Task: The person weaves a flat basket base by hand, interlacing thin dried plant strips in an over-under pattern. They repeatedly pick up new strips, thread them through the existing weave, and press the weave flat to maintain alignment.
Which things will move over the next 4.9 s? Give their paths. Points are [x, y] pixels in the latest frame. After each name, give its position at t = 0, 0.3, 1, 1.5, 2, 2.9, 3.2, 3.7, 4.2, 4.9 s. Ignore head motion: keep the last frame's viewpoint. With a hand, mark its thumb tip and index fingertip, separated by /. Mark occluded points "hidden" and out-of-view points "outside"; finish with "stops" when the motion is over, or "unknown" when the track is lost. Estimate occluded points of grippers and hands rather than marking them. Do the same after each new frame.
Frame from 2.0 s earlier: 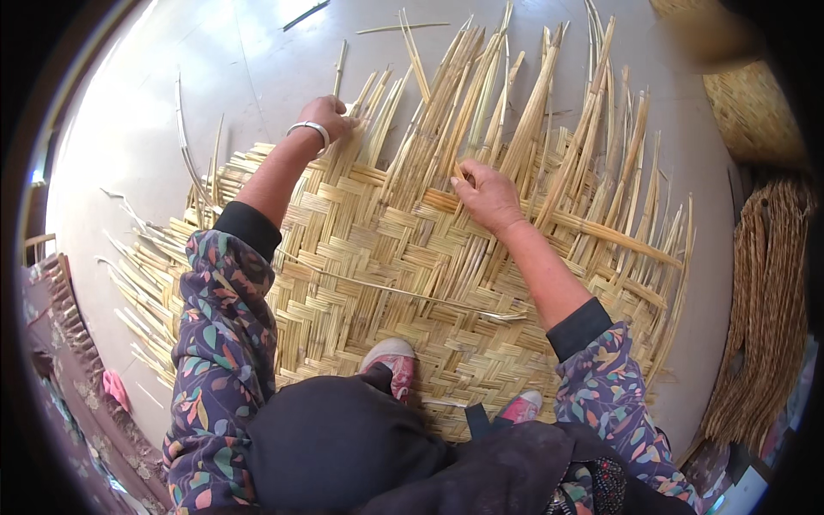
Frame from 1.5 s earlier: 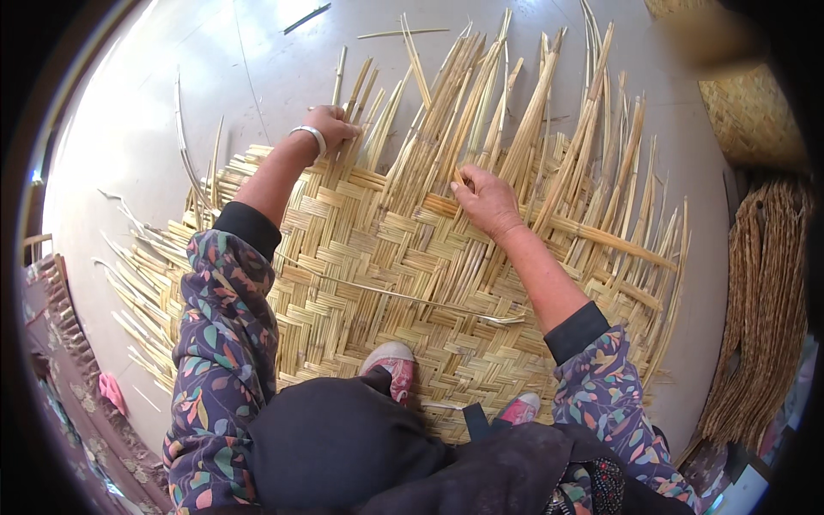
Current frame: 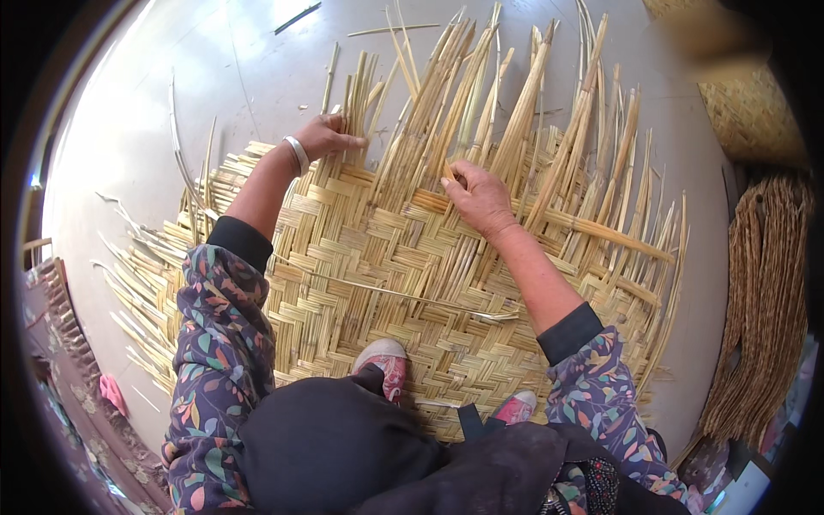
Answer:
narrow pale split reed strip: [406, 62] [406, 62] [362, 102] [322, 104] [308, 147] [291, 130] [290, 140] [290, 150] [297, 155] [297, 155]
left hand: [364, 145]/[357, 140] [371, 150]/[369, 136] [368, 125]/[371, 124] [344, 110]/[353, 103] [320, 135]/[320, 130] [333, 137]/[322, 136] [335, 143]/[321, 140] [336, 152]/[323, 147] [387, 215]/[377, 179] [392, 201]/[385, 163]
right hand: [446, 183]/[452, 179] [445, 183]/[452, 181] [438, 189]/[448, 183] [438, 189]/[450, 188] [441, 188]/[443, 186] [443, 184]/[441, 181] [451, 194]/[442, 180] [453, 205]/[442, 182] [437, 158]/[460, 137] [509, 165]/[507, 161]

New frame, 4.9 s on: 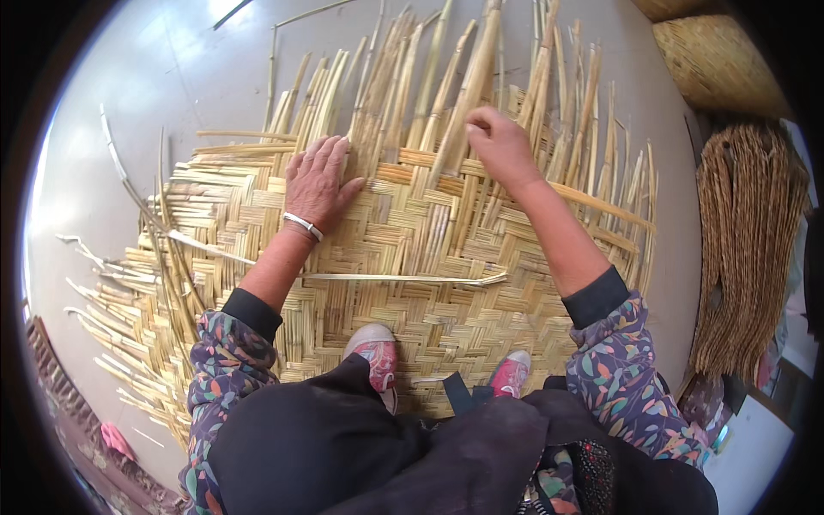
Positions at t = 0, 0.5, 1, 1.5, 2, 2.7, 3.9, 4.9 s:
broad golden reed strip: [573, 196] [596, 210] [590, 221] [588, 218] [569, 215] stops
long flat tan reed strip: hidden hidden hidden [589, 126] [589, 126] [589, 126] [557, 104] [758, 127]
left hand: [358, 179]/[347, 140] [355, 174]/[345, 149] [362, 174]/[352, 142] [418, 195]/[418, 157] [412, 193]/[414, 157] [413, 172]/[418, 161] [487, 154]/[479, 141] [767, 131]/[754, 127]
right hand: [478, 129]/[475, 125] [530, 175]/[534, 183] [519, 184]/[533, 196] [508, 184]/[524, 190] [533, 200]/[541, 196] [618, 187]/[614, 182] [548, 101]/[546, 93] [760, 168]/[746, 144]

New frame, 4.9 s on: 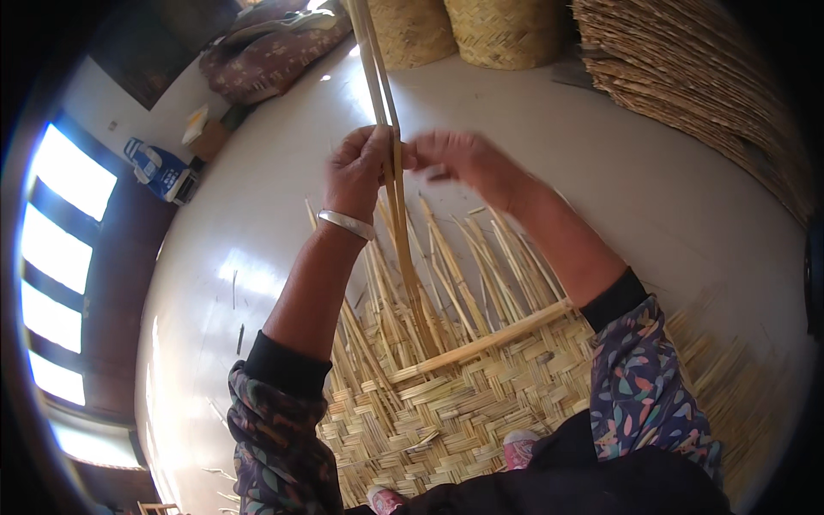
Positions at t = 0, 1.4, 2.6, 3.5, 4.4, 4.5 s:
broad golden reed strip: [483, 345] [483, 345] [483, 345] [500, 337] [524, 411] [525, 397]
long flat tan reed strip: [386, 135] hidden [443, 315] [544, 273] [530, 281] [532, 280]
right hand: [430, 150]/[415, 158] [499, 138]/[494, 145] [485, 415]/[493, 415] [525, 325]/[520, 326] [519, 345]/[515, 343] [518, 343]/[513, 342]

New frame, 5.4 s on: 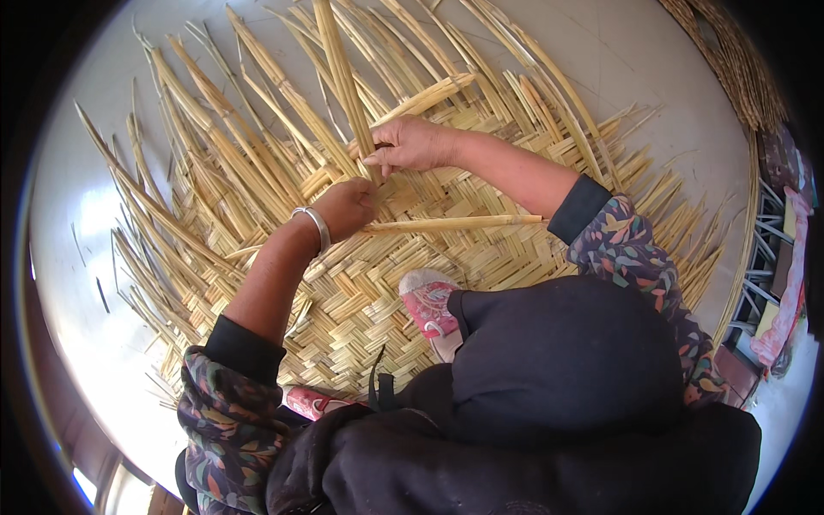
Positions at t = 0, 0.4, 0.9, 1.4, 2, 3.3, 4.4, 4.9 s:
long flat tan reed strip: [342, 77] [300, 80] [302, 80] [292, 61] [372, 54] [312, 29] [301, 48] [301, 48]
short flat yellow reed strip: [425, 99] [425, 99] [404, 111] [417, 98] [433, 82] [318, 67] [364, 74] [348, 79]
left hand: [371, 210]/[373, 205] [350, 141]/[344, 138] [351, 137]/[350, 140] [339, 110]/[346, 108] [395, 125]/[373, 127] [337, 119]/[334, 138] [363, 110]/[352, 120] [362, 121]/[344, 123]
right hand: [369, 163]/[360, 160] [359, 168]/[357, 168] [399, 119]/[406, 125] [463, 77]/[444, 90] [390, 141]/[385, 142] [367, 165]/[366, 162] [386, 179]/[389, 167] [376, 82]/[377, 77]

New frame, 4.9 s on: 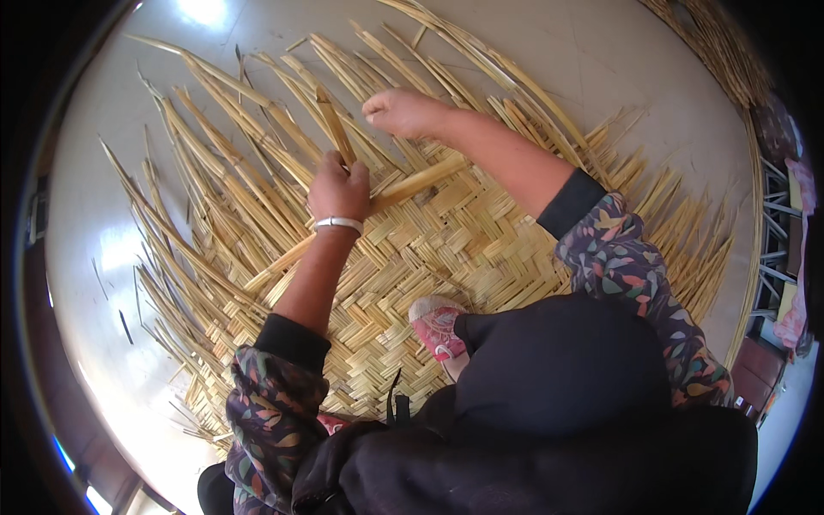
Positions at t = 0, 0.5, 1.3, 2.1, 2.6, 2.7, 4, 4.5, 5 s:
short flat yellow reed strip: [335, 129] [324, 130] [356, 128] [375, 105] [368, 103] [368, 103] [400, 141] [408, 148] [412, 147]
bunch of long tan reed ends: hidden [407, 79] [407, 79] [402, 67] [388, 63] stops
left hand: [358, 163]/[342, 165] [355, 166]/[342, 167] [364, 160]/[355, 155] [367, 157]/[363, 153] [363, 156]/[363, 154] [361, 155]/[361, 153] [379, 169]/[377, 167] [378, 175]/[377, 175] [383, 171]/[378, 166]
right hand: [366, 125]/[367, 119] [356, 145]/[355, 132] [365, 133]/[356, 132] [398, 96]/[402, 84] [386, 85]/[384, 83] [386, 83]/[384, 82] [406, 97]/[403, 91] [414, 104]/[410, 100] [420, 106]/[418, 100]

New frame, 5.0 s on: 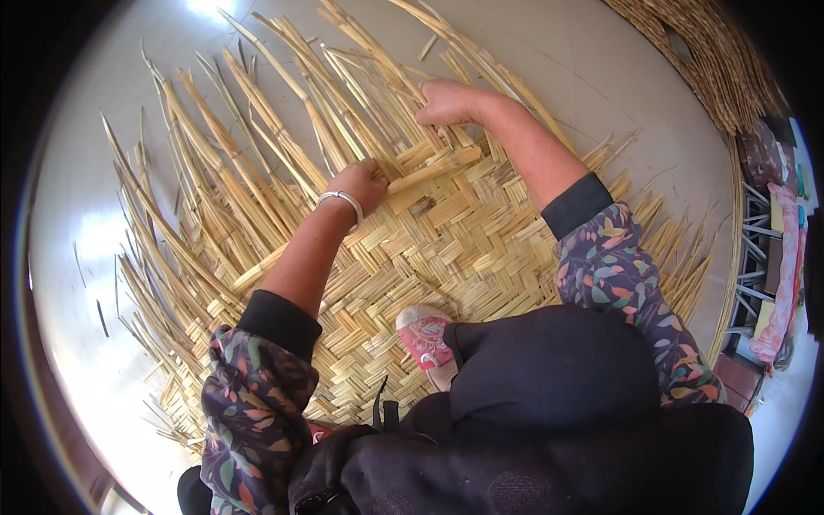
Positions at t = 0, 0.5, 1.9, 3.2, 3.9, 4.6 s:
broad golden reed strip: [391, 189] [321, 210] [167, 224] [152, 219] [160, 217] [183, 208]
bunch of long tan reed ends: [397, 75] [399, 81] [236, 182] [211, 173] [205, 182] [210, 171]
left hand: [381, 179]/[377, 173] [291, 222]/[287, 209] [232, 244]/[234, 254] [227, 251]/[231, 266] [231, 243]/[234, 256] [243, 246]/[242, 249]
right hand: [425, 119]/[423, 112] [419, 99]/[428, 77] [234, 211]/[243, 204] [205, 191]/[202, 178] [193, 199]/[197, 181] [200, 147]/[200, 133]

